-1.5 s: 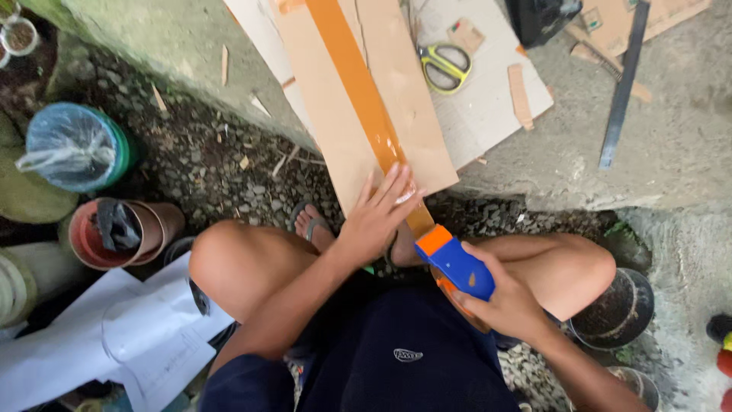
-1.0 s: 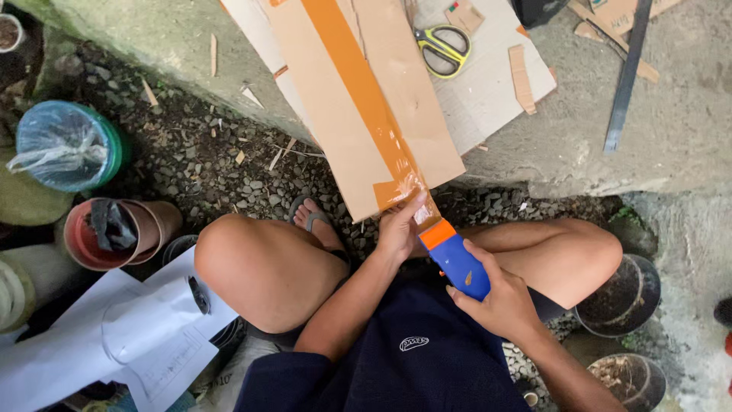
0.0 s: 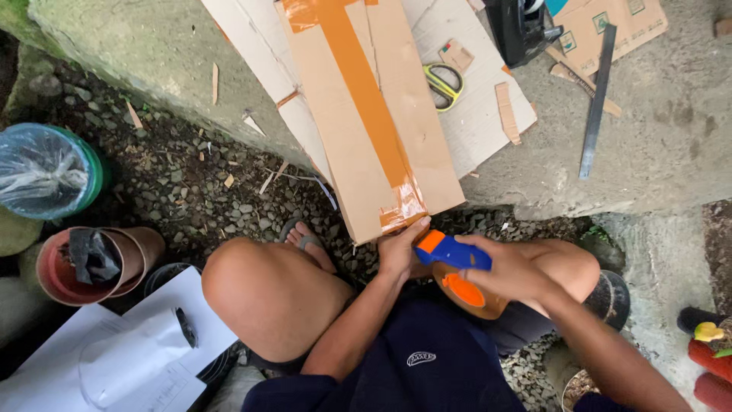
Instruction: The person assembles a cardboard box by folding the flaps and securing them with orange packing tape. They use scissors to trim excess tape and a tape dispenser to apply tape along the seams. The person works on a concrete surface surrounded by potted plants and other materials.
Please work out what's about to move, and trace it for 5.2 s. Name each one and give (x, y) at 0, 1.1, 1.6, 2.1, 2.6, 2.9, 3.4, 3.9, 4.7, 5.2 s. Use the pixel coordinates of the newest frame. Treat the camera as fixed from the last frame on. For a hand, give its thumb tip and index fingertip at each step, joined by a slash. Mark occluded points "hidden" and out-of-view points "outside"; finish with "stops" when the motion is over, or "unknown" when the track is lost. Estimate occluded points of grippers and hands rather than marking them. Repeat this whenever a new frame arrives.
taped cardboard box: (368, 114) (380, 95) (373, 97) (371, 113) (368, 117) (367, 116) (375, 120) (376, 118) (368, 123) (372, 123)
orange and blue tape dispenser: (461, 272) (495, 266) (533, 132) (527, 153) stops
left hand: (425, 221)/(414, 209) (420, 210)/(406, 196) (407, 219)/(393, 202) (394, 225)/(385, 211) (369, 210)/(383, 207) (378, 217)/(378, 209) (364, 216)/(374, 207) (366, 214)/(380, 208) (386, 246)/(390, 222) (382, 222)/(400, 195)
right hand: (463, 273)/(457, 239) (496, 252)/(497, 229) (491, 166)/(525, 121) (403, 236)/(404, 235) (403, 235)/(405, 240) (399, 221)/(401, 222) (445, 231)/(452, 222) (434, 221)/(445, 217) (423, 231)/(432, 227) (421, 232)/(426, 222)

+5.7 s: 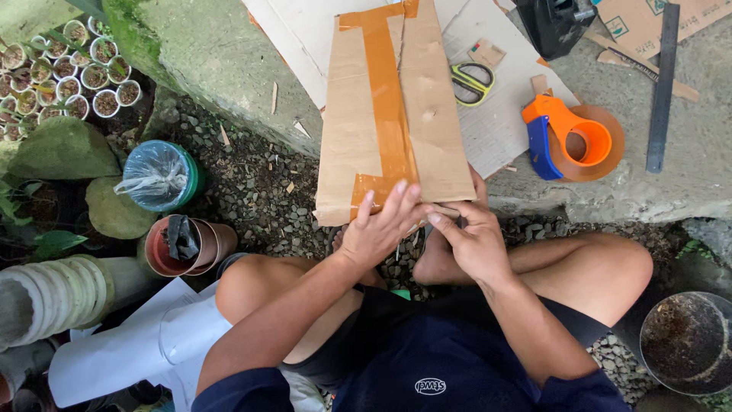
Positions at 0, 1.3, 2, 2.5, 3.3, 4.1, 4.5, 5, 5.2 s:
taped cardboard box: (391, 109) (363, 141) (364, 265) (358, 134) (360, 78) (320, 106) (331, 80) (387, 30) (370, 29)
left hand: (411, 222)/(429, 202) (341, 236)/(340, 223) (278, 331)/(281, 303) (370, 209)/(343, 176) (346, 157)/(327, 131) (307, 171)/(332, 148) (357, 214)/(336, 171) (377, 163)/(342, 132) (368, 148)/(331, 116)
right hand: (431, 216)/(429, 204) (443, 269)/(445, 242) (494, 196)/(463, 181) (465, 201)/(451, 188) (466, 129)/(451, 116) (365, 274)/(418, 200) (448, 198)/(466, 143) (438, 156)/(459, 120) (435, 140)/(454, 99)

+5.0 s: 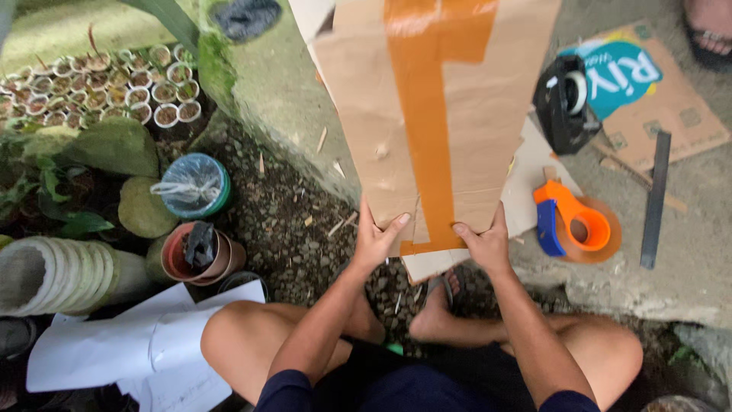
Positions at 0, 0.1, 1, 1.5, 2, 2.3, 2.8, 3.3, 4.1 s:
taped cardboard box: (432, 114) (419, 111) (430, 144) (452, 184) (449, 197) (466, 204) (514, 184) (513, 195) (511, 228)
left hand: (404, 217)/(378, 185) (398, 203)/(371, 170) (370, 184)/(354, 154) (371, 223)/(348, 127) (369, 243)/(313, 142) (388, 239)/(360, 160) (438, 281)/(403, 207) (409, 328)/(403, 261) (396, 308)/(363, 221)
right hand: (457, 222)/(479, 195) (456, 208)/(477, 178) (457, 217)/(468, 201) (553, 212)/(597, 137) (540, 230)/(555, 175) (558, 231)/(581, 171) (524, 187)/(549, 168) (511, 190)/(525, 172) (538, 208)/(514, 187)

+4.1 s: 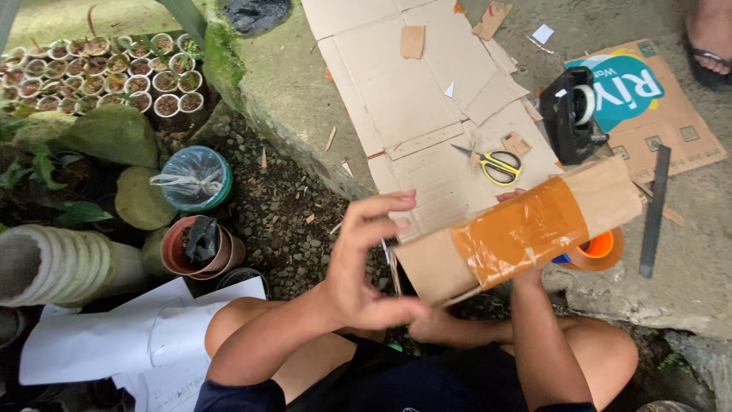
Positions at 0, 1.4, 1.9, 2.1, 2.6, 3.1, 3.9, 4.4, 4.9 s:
taped cardboard box: (517, 235) (520, 195) (505, 217) (506, 220) (541, 218) (542, 206) (540, 209) (543, 208) (526, 239)
orange and blue tape dispenser: (595, 248) (595, 248) (595, 248) (595, 248) (595, 248) (595, 248) (595, 248) (595, 248) (585, 234)
left hand: (426, 313)/(398, 227) (433, 311)/(450, 174) (405, 301)/(458, 244) (429, 281)/(490, 241) (454, 288)/(512, 249) (487, 277)/(535, 227) (485, 290)/(521, 241) (461, 323)/(516, 254) (393, 381)/(385, 299)
right hand: (545, 217)/(522, 195) (526, 189)/(531, 175) (517, 182)/(505, 172) (502, 187)/(506, 175) (514, 189)/(518, 170) (534, 182)/(511, 169) (520, 191)/(497, 180) (532, 189)/(501, 176) (553, 221)/(590, 216)

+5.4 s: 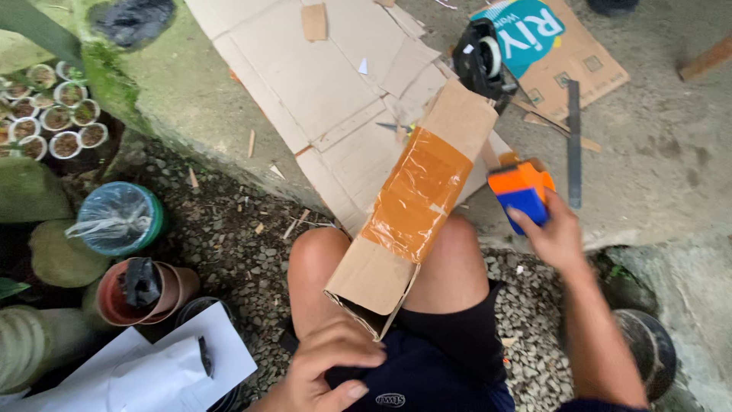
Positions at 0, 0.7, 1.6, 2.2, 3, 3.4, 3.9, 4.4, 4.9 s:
taped cardboard box: (417, 204) (417, 204) (417, 204) (417, 204) (448, 192) (448, 203) (422, 199) (417, 188) (421, 175)
orange and blue tape dispenser: (522, 192) (515, 371) (555, 315) (567, 317) (583, 345) (562, 342) (542, 288) (518, 162) (510, 168)
left hand: (362, 390)/(375, 356) (448, 388)/(453, 354) (314, 232)/(316, 240) (350, 230)/(313, 167) (445, 312)/(421, 269) (446, 335)/(431, 292) (425, 280)/(364, 254) (419, 267)/(373, 263) (393, 242)/(313, 230)
right hand: (514, 213)/(534, 192) outside/(522, 341) (572, 340)/(565, 292) (594, 361)/(563, 293) (586, 398)/(579, 297) (569, 393)/(557, 307) (511, 289)/(531, 266) (486, 180)/(524, 156) (477, 163)/(517, 128)

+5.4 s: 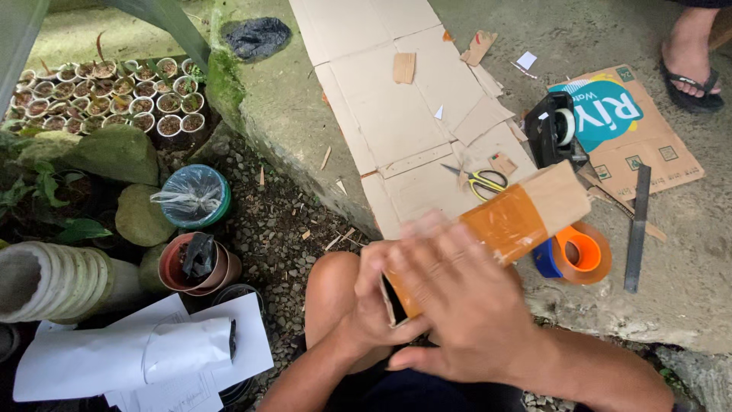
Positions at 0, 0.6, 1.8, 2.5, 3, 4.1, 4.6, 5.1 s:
taped cardboard box: (492, 235) (484, 226) (408, 173) (294, 161) (290, 173) hidden hidden (456, 148)
left hand: (434, 313)/(382, 262) (448, 290)/(376, 224) (366, 197)/(309, 159) (380, 229)/(343, 195) (288, 252)/(272, 209) outside/(306, 406) outside (222, 405)/outside
right hand: (388, 360)/(402, 247) (464, 298)/(574, 248) (465, 204)/(448, 201) (371, 238)/(393, 195) (382, 227)/(437, 168) unknown

